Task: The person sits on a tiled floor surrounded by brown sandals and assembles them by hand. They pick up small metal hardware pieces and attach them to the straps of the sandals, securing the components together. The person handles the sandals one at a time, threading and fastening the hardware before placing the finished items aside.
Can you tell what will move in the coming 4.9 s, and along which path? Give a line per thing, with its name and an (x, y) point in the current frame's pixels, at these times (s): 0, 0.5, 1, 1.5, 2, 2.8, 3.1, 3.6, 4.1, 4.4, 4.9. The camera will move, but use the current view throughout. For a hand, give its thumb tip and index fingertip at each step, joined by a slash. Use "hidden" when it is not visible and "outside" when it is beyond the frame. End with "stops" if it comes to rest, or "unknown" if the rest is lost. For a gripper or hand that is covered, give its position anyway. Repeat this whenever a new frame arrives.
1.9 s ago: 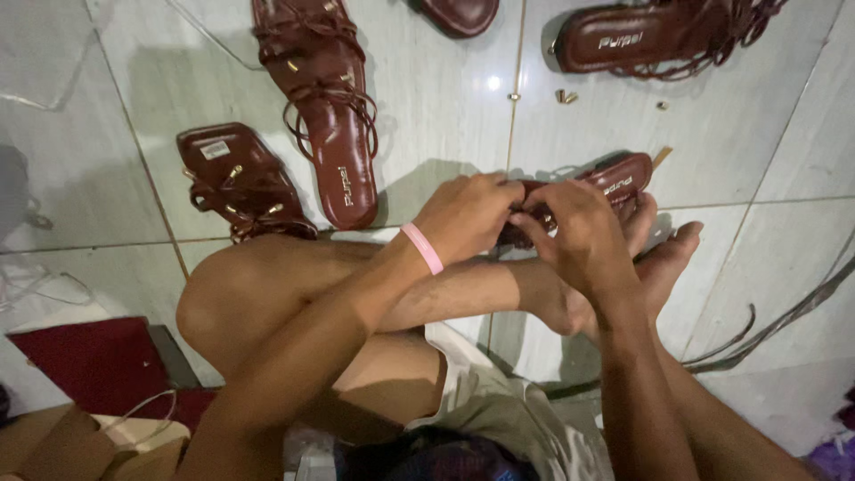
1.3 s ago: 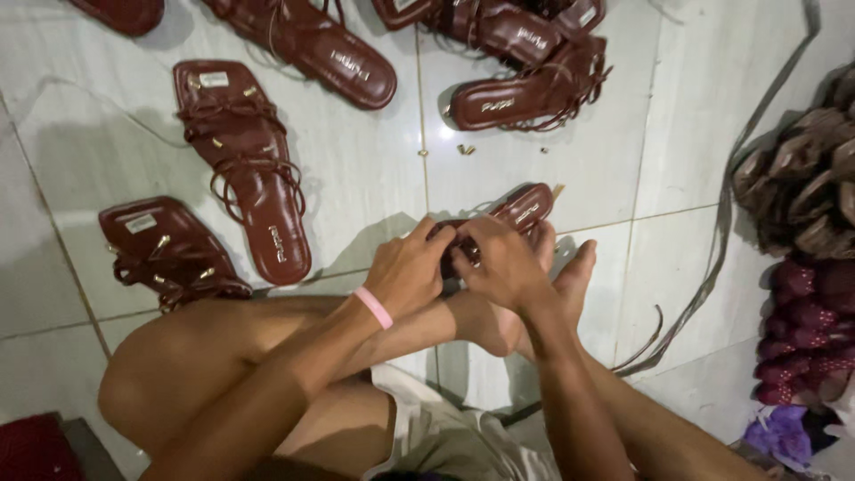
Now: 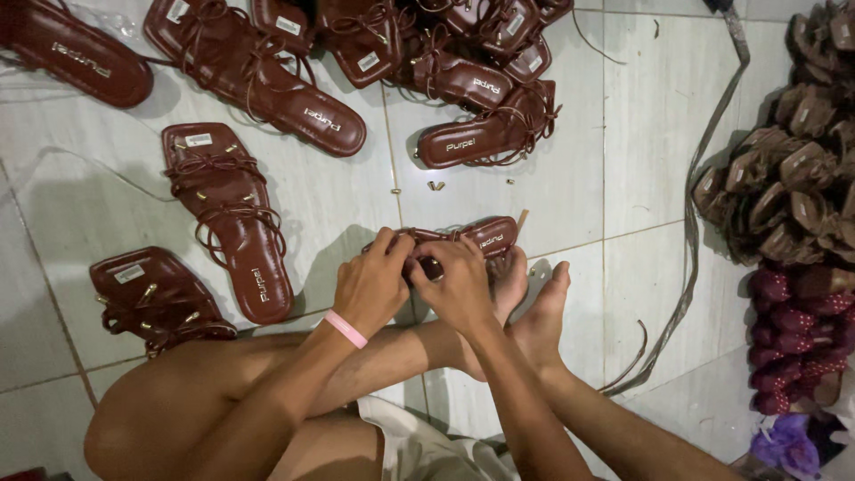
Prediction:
left hand: (398, 272)/(406, 248) (400, 256)/(401, 263) (400, 267)/(401, 274) (401, 272)/(401, 277) (402, 276)/(403, 280) (402, 279)/(402, 282) (405, 279)/(402, 283) stops
right hand: (414, 267)/(418, 255) (414, 268)/(418, 260) (412, 277)/(416, 271) (413, 279)/(418, 273) (414, 277)/(417, 272) (415, 283)/(419, 276) (417, 284)/(419, 278) stops

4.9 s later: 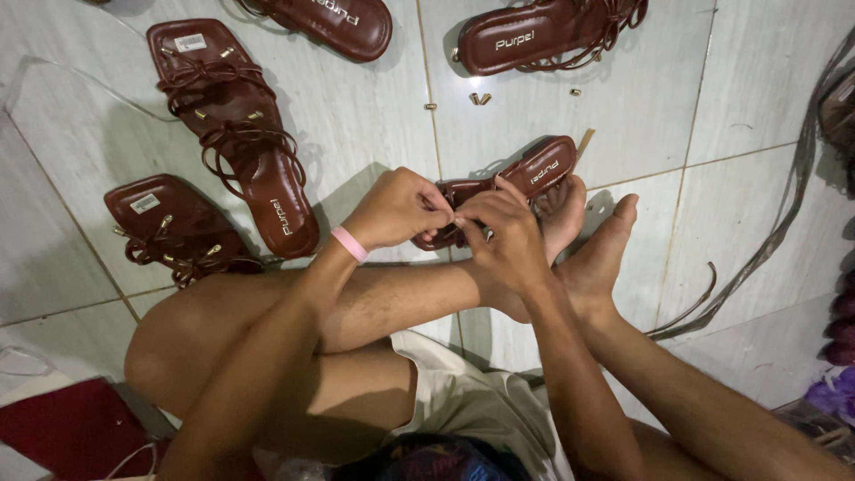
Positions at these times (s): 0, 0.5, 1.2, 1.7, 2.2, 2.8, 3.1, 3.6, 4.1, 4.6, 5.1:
left hand: (446, 217)/(445, 218) (442, 219)/(443, 221) (443, 224)/(442, 225) (448, 223)/(448, 221) (446, 223)/(447, 225) (450, 225)/(450, 229) (448, 226)/(450, 227) (452, 228)/(452, 223) (454, 229)/(453, 223) (456, 228)/(457, 228) (458, 229)/(459, 231)
right hand: (462, 221)/(462, 216) (462, 222)/(462, 217) (467, 224)/(462, 220) (468, 226)/(465, 221) (470, 227)/(466, 223) (471, 228)/(466, 223) (470, 227)/(466, 224) (472, 228)/(467, 224) stops

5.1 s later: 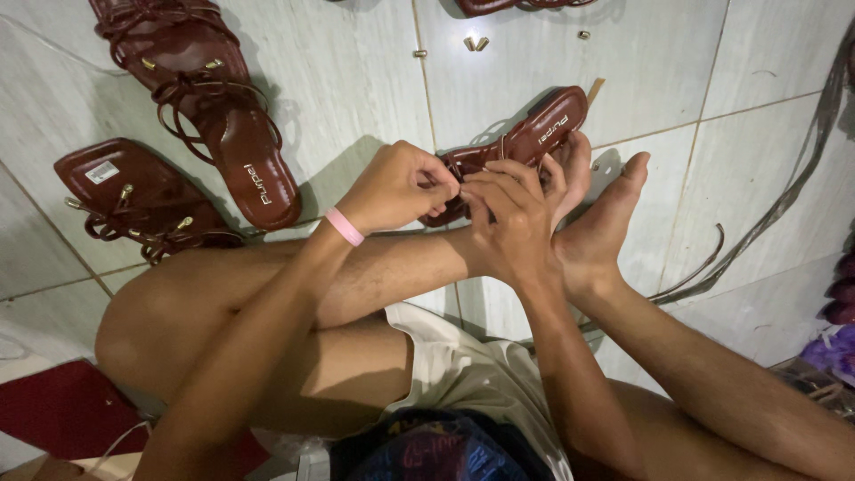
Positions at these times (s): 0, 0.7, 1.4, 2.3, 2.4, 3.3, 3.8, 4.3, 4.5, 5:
right hand: (473, 195)/(468, 188) (475, 193)/(467, 189) (472, 187)/(474, 179) (473, 213)/(474, 202) (472, 212)/(474, 202) (463, 210)/(466, 199) stops

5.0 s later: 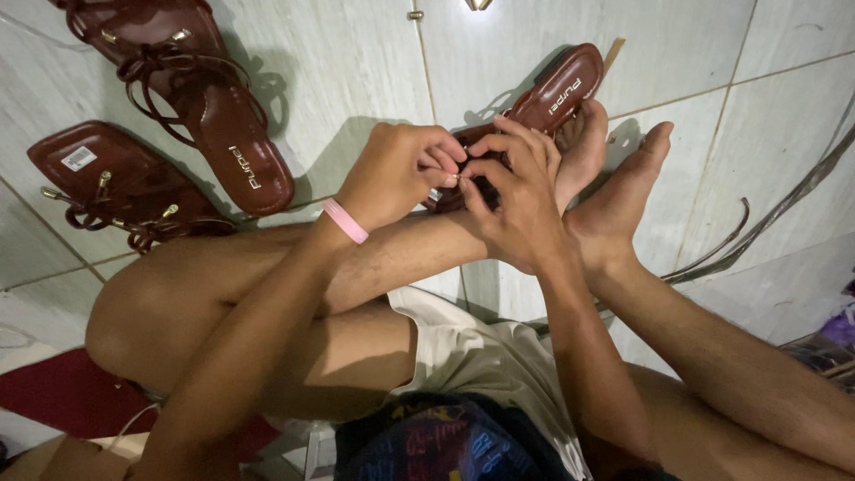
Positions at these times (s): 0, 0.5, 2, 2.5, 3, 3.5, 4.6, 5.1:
left hand: (451, 176)/(461, 159) (447, 175)/(457, 158) (451, 166)/(427, 147) (456, 164)/(433, 145) (447, 177)/(440, 153) (448, 179)/(444, 169) (449, 171)/(463, 169) (449, 178)/(464, 172)
right hand: (464, 187)/(469, 178) (466, 192)/(468, 182) (465, 185)/(469, 177) (470, 182)/(478, 175) (461, 195)/(486, 175) (460, 193)/(483, 173) (587, 174)/(622, 143) (614, 164)/(652, 126)

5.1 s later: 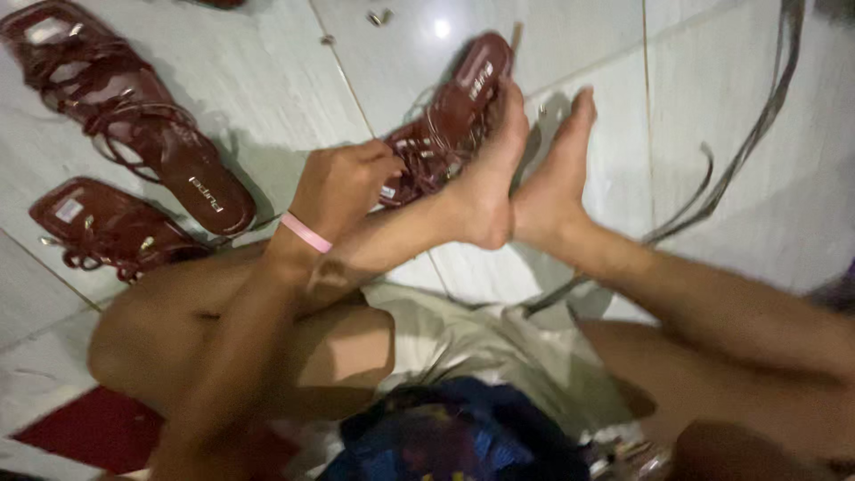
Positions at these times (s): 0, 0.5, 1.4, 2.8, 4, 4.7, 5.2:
brown strappy sandal: (448, 126) (485, 122) (499, 124) (434, 111) (352, 177) (309, 145) (309, 145)
left hand: (386, 175)/(399, 168) (394, 171)/(420, 157) (411, 122)/(403, 96) (396, 117)/(336, 89) (378, 148)/(322, 134) (289, 307)/(287, 300) (366, 188)/(360, 172)
right hand: (531, 134)/(558, 92) (568, 106)/(595, 65) (647, 45)/(607, 38) (848, 178)/(749, 152) (483, 264)/(454, 243) (506, 254)/(490, 240) (424, 201)/(404, 182)

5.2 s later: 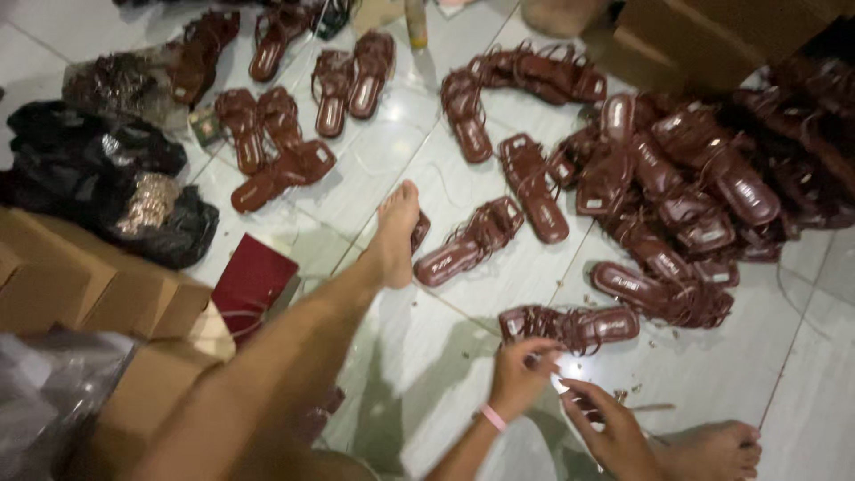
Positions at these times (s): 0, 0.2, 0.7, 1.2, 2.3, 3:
thin brown cord: (558, 374) (568, 346) (590, 339) (594, 354) (632, 331) (694, 452)
left hand: (554, 355)/(559, 346) (570, 332)/(568, 327) (570, 319)/(573, 312) (575, 317)/(587, 317) (600, 339)/(602, 324) (574, 361)/(572, 361)
right hand: (567, 406)/(564, 384) (581, 383)/(582, 363) (627, 381)/(610, 363) (631, 371)/(614, 370) (639, 360)/(619, 355) (649, 474)/(635, 466)

